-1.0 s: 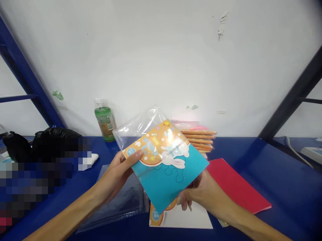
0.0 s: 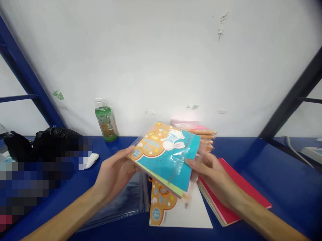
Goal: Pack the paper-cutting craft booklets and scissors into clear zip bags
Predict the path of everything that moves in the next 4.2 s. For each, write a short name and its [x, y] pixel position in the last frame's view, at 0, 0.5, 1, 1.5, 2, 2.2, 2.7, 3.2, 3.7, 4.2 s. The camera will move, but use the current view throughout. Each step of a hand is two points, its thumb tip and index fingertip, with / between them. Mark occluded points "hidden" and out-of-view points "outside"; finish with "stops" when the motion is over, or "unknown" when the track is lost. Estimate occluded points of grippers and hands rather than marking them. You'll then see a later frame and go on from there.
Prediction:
teal craft booklet with rabbit cover: [165, 156] [160, 153] [172, 154] [178, 162] [189, 150] [187, 150] [183, 154] [169, 173] stops
clear zip bag: [165, 157] [160, 155] [173, 152] [179, 159] [190, 148] [188, 148] [184, 152] [169, 171] stops
small orange scissors: hidden hidden hidden hidden [160, 171] [159, 172] [139, 163] [141, 189] [140, 184] [139, 172]
left hand: [137, 147]/[151, 147] [150, 158]/[153, 149] [147, 159]/[158, 152] [159, 172]/[166, 159] [152, 176]/[159, 177] [148, 174]/[157, 173] [142, 163]/[148, 160] [145, 179]/[156, 176] [143, 177]/[154, 170] [137, 165]/[150, 159]
right hand: [184, 160]/[178, 153] [199, 165]/[171, 157] [195, 154]/[192, 155] [191, 154]/[190, 148] [202, 142]/[201, 136] [199, 144]/[199, 137] [197, 146]/[193, 141] [179, 167]/[176, 157] [174, 174]/[175, 164] [174, 174]/[175, 164]

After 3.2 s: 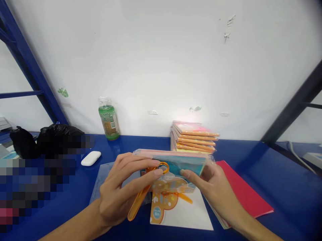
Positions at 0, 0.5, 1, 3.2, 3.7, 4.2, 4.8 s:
small orange scissors: [146, 187] [145, 183] [144, 171] hidden hidden hidden [168, 185]
left hand: [150, 178]/[161, 175] [148, 175]/[160, 169] [142, 163]/[155, 158] [155, 161]/[162, 168] unknown
right hand: [183, 168]/[180, 158] [178, 174]/[178, 164] [178, 174]/[178, 164] [178, 174]/[178, 157] [179, 175]/[177, 158] [178, 175]/[178, 156] [182, 170]/[182, 158]

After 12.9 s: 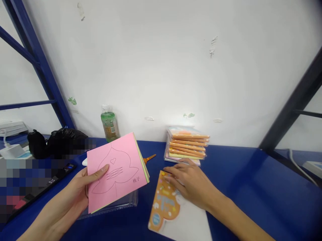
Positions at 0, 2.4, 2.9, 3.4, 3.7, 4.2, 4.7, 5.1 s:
stack of red and pink craft sheets: [117, 172] [149, 195] [150, 200] [94, 176] [64, 163] [75, 170] [85, 172] [94, 172]
orange and white rabbit cover card: [180, 207] [166, 197] [165, 199] [110, 166] [82, 149] [97, 164] [106, 167] [112, 172]
clear zip bag: [112, 198] [112, 198] [112, 198] [112, 198] [112, 198] [76, 197] [83, 213] [85, 224]
right hand: [165, 182]/[160, 173] [161, 198]/[170, 155] [162, 199]/[167, 175] [175, 169]/[167, 176] [140, 198]/[156, 204] [147, 175]/[144, 183] [151, 171]/[146, 174] [146, 178]/[140, 182]

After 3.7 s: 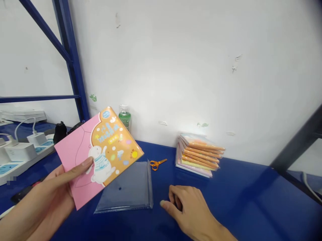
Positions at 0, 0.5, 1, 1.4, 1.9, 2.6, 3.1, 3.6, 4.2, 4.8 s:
stack of red and pink craft sheets: [98, 157] [109, 165] [117, 168] [125, 169] [135, 180] [136, 181] [137, 186] [134, 186] [132, 185] [132, 190]
orange and white rabbit cover card: [114, 146] [129, 162] [135, 165] [141, 171] [144, 188] [146, 189] [145, 193] [143, 193] [141, 191] [143, 197]
clear zip bag: [127, 188] [134, 191] [136, 208] [153, 220] [162, 225] [180, 223] [181, 224] [179, 223] [181, 222] [186, 228]
left hand: [102, 159]/[99, 149] [109, 169]/[101, 151] [117, 169]/[108, 154] [126, 176]/[118, 160] [133, 183]/[129, 161] [137, 183]/[131, 163] [138, 187]/[135, 165] [135, 186]/[134, 166] [134, 184]/[132, 165] [135, 188]/[136, 169]
right hand: [159, 200]/[173, 209] [165, 178]/[162, 185] [168, 175]/[164, 177] [166, 182]/[159, 184] [162, 186]/[159, 191] [165, 174]/[165, 182] [166, 176]/[166, 184] [163, 192]/[165, 185] [169, 205]/[168, 200] [169, 199]/[171, 203]

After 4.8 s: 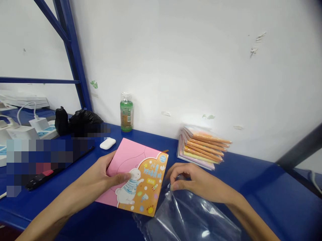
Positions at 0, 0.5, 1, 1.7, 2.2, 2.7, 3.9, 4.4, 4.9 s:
stack of red and pink craft sheets: [132, 177] [133, 181] [138, 194] [151, 201] [143, 173] [153, 172] [154, 157] [152, 170] [152, 181]
orange and white rabbit cover card: [143, 185] [145, 189] [149, 202] [163, 210] [154, 180] [162, 176] [161, 169] [147, 180] [150, 193]
clear zip bag: [186, 217] [190, 216] [197, 215] [201, 216] [174, 180] [162, 172] [154, 157] [154, 168] [152, 180]
left hand: [135, 176]/[137, 157] [135, 178]/[140, 158] [136, 187]/[142, 163] [150, 192]/[147, 181] [143, 173]/[140, 155] [150, 167]/[144, 155] [143, 166]/[143, 152] [140, 162]/[137, 149] [144, 161]/[139, 153]
right hand: [170, 188]/[172, 192] [169, 182]/[168, 177] [171, 168]/[163, 164] [177, 176]/[166, 161] [204, 136]/[172, 148] [171, 167]/[166, 157] [174, 160]/[167, 151] [161, 175]/[156, 158] [162, 169]/[159, 164]

